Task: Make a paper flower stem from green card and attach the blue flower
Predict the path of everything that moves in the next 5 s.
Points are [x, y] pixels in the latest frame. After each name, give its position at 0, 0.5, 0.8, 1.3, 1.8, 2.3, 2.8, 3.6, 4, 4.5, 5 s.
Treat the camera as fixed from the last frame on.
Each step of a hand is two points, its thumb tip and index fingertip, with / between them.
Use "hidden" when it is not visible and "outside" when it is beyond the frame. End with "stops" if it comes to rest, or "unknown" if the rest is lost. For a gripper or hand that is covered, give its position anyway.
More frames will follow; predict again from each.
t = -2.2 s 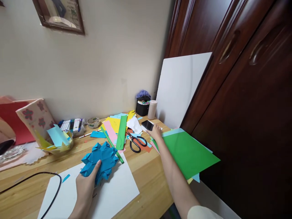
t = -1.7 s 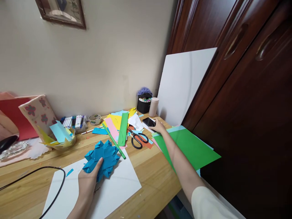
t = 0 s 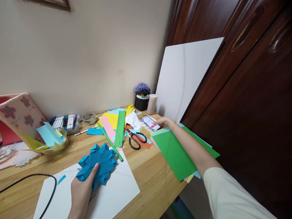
blue paper flower: [98, 164] [98, 165] [98, 164] [98, 164] [98, 165] [98, 165] [98, 165] [87, 167] [91, 167] [92, 166] [88, 166]
left hand: [98, 164]/[95, 163] [98, 164]/[95, 164] [99, 164]/[95, 163] [99, 164]/[95, 163] [99, 164]/[96, 164] [99, 164]/[96, 163] [99, 164]/[95, 163] [86, 167]/[86, 162] [90, 167]/[89, 161] [91, 166]/[90, 160] [88, 166]/[86, 162]

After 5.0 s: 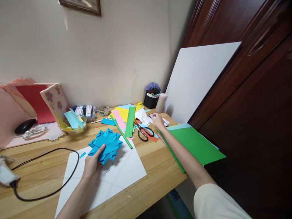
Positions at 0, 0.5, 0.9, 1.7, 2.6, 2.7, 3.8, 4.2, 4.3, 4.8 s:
blue paper flower: [105, 145] [100, 144] [99, 146] outside outside outside outside outside outside outside
white hot glue gun: [5, 173] [5, 173] [5, 173] [5, 173] [10, 188] [7, 196] outside outside outside outside
left hand: [107, 145]/[104, 143] [100, 144]/[99, 140] [91, 148]/[95, 144] outside outside outside outside outside outside outside
right hand: [151, 117]/[151, 116] [125, 128]/[124, 132] [104, 147]/[105, 146] [22, 187]/[34, 175] [8, 205]/[9, 212] [5, 211]/[7, 218] [11, 214]/[17, 218] [13, 215]/[21, 217] [13, 215]/[23, 216] [16, 214]/[26, 215]

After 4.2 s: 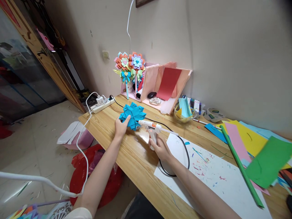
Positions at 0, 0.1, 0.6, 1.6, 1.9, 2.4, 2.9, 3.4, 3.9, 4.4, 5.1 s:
blue paper flower: [133, 116] [132, 116] [130, 115] [136, 118] [136, 118] [134, 116] [132, 116] [127, 114] [111, 113] [183, 128] [191, 127]
rolled green card stem: [240, 164] [240, 164] [240, 164] [240, 164] [240, 164] [240, 164] [240, 164] [240, 164] [240, 164] [240, 164] [255, 156]
white hot glue gun: [153, 130] [153, 130] [153, 131] [153, 128] [153, 128] [152, 129] [152, 130] [152, 131] [139, 110] stops
left hand: [131, 116]/[129, 116] [130, 116]/[129, 116] [128, 115]/[127, 115] [133, 117]/[133, 118] [134, 117]/[133, 118] [131, 116]/[131, 117] [129, 115]/[129, 116] [124, 114]/[124, 114] [107, 116]/[107, 114] [178, 125]/[176, 119] [187, 126]/[187, 123]
right hand: [150, 139]/[150, 143] [150, 139]/[151, 144] [150, 140]/[151, 145] [150, 137]/[150, 140] [150, 137]/[150, 140] [150, 138]/[150, 141] [150, 139]/[151, 142] [150, 140]/[150, 141] [138, 114]/[138, 112] [195, 132]/[191, 129] [272, 171]/[268, 172]

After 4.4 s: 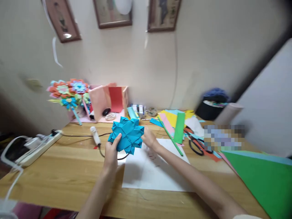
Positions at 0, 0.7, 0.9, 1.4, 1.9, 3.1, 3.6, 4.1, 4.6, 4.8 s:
blue paper flower: [126, 134] [138, 130] [136, 130] [131, 127] stops
rolled green card stem: [170, 135] [173, 130] [167, 129] [157, 141] [154, 148] [149, 144] stops
left hand: [121, 134]/[121, 130] [135, 130]/[135, 128] [133, 129]/[133, 127] [128, 128]/[128, 127] [127, 128]/[127, 128] [127, 128]/[128, 128] [128, 128]/[128, 128] [128, 128]/[128, 127] [132, 128]/[129, 126] [132, 128]/[129, 125]
right hand: [141, 132]/[139, 131] [176, 135]/[177, 137] [173, 139]/[173, 137] [164, 146]/[162, 149] [160, 151]/[159, 158] [159, 151]/[160, 158] [159, 151]/[160, 157] [158, 151]/[156, 156] stops

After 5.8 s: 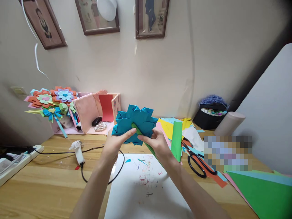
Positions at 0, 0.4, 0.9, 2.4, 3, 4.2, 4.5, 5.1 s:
blue paper flower: [135, 124] [129, 131] [131, 132] [131, 128] [109, 119] [128, 104] [128, 105] [133, 102]
rolled green card stem: [151, 149] [136, 141] [135, 141] [149, 157] [140, 149] [138, 155] [135, 155] [135, 148]
left hand: [136, 130]/[134, 121] [129, 137]/[127, 125] [135, 133]/[129, 126] [130, 130]/[126, 125] [109, 125]/[104, 117] [136, 125]/[142, 129] [133, 124]/[139, 128] [137, 127]/[140, 133]
right hand: [140, 136]/[138, 125] [134, 142]/[134, 133] [135, 141]/[135, 133] [136, 141]/[132, 130] [142, 154]/[135, 160] [134, 137]/[131, 136] [132, 138]/[128, 134] [135, 134]/[130, 136]

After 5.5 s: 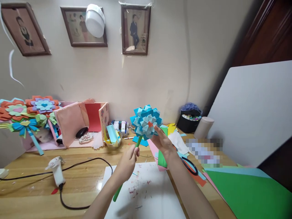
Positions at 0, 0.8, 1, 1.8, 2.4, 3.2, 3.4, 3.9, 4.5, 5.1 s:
blue paper flower: [146, 122] [146, 124] [146, 124] [127, 117] outside [54, 145] [59, 142] [64, 141] [63, 143] [60, 146]
rolled green card stem: [128, 164] [136, 171] [137, 171] [121, 169] outside [49, 210] [48, 211] [47, 210] [46, 215] [47, 217]
white hot glue gun: [57, 171] [57, 171] [57, 171] [57, 171] [49, 177] [67, 151] [58, 162] [56, 165] [57, 164] [74, 148]
left hand: [138, 147]/[137, 156] [143, 149]/[144, 158] [143, 149]/[145, 159] [126, 143]/[127, 152] outside [55, 179]/[61, 176] [56, 180]/[63, 175] stops
right hand: [154, 125]/[150, 122] [149, 126]/[148, 124] [148, 127]/[148, 126] [129, 148]/[122, 146] [44, 187]/[60, 176] [80, 152]/[86, 162] [69, 163]/[74, 169] [66, 167]/[73, 173] [66, 166]/[74, 175] [85, 147]/[88, 160]

